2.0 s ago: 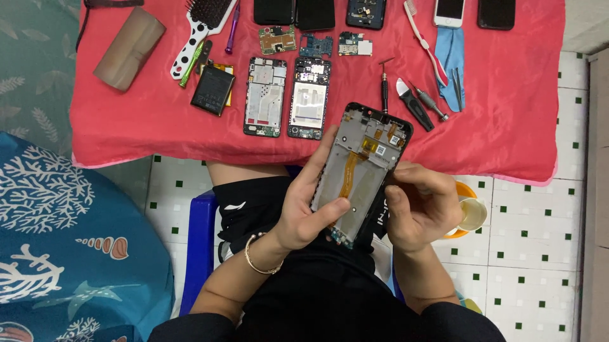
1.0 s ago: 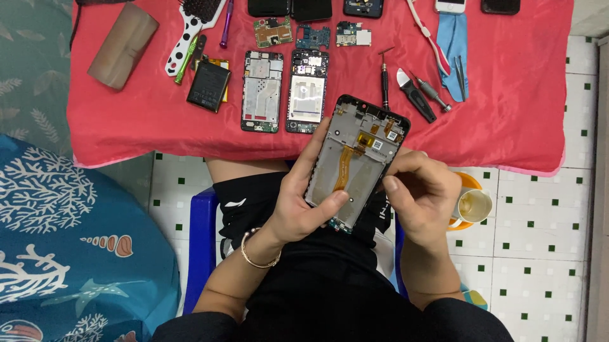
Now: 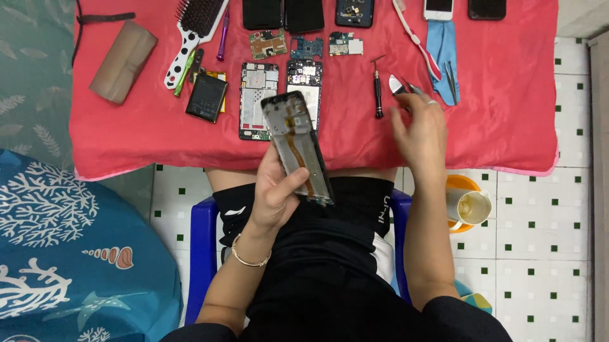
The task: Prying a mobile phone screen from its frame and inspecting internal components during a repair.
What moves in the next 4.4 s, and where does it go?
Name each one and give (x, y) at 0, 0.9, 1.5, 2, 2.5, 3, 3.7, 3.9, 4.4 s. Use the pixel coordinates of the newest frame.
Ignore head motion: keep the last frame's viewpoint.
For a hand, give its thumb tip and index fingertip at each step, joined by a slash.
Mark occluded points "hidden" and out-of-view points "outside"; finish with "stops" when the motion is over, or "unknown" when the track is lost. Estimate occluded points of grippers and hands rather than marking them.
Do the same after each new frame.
phone screen assembly with orange flex cable: (297, 148) (300, 181) (295, 180) (295, 181) (296, 181) (296, 180) (299, 160) (300, 165) (305, 173)
black-handled metal pry blade: (401, 93) (388, 130) (342, 177) (341, 175) (338, 177) (336, 181) (354, 175) (356, 170) (342, 175)
left hand: (303, 172)/(292, 136) (318, 184)/(303, 176) (309, 180)/(301, 173) (287, 188)/(306, 174) (274, 187)/(309, 176) (272, 183)/(311, 173) (313, 166)/(308, 140) (309, 165)/(305, 132) (304, 167)/(315, 142)
right hand: (393, 108)/(397, 100) (409, 118)/(396, 98) (354, 170)/(343, 149) (347, 176)/(345, 149) (342, 179)/(339, 154) (338, 182)/(333, 159) (354, 174)/(360, 139) (361, 169)/(364, 135) (352, 178)/(352, 143)

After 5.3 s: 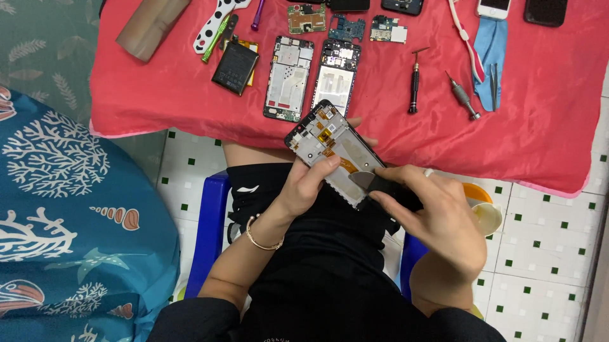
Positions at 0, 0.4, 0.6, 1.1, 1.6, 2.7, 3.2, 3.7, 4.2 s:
phone screen assembly with orange flex cable: (337, 155) (339, 156) (338, 155) (332, 158) (337, 160) (337, 161) (325, 147) (318, 147) (323, 150)
black-handled metal pry blade: (383, 186) (379, 186) (375, 195) (367, 198) (361, 186) (351, 175) (384, 174) (380, 166) (373, 162)
left hand: (339, 157)/(355, 122) (325, 147)/(359, 121) (307, 142)/(350, 108) (299, 140)/(341, 105) (310, 145)/(348, 110) (308, 145)/(352, 111) (337, 152)/(316, 98) (328, 152)/(311, 124) (335, 151)/(317, 112)
right hand: (374, 199)/(383, 173) (371, 192)/(374, 163) (370, 201)/(366, 174) (362, 205)/(356, 178) (359, 193)/(358, 166) (348, 181)/(350, 155) (381, 178)/(380, 151) (388, 167)/(376, 144) (379, 163)/(368, 141)

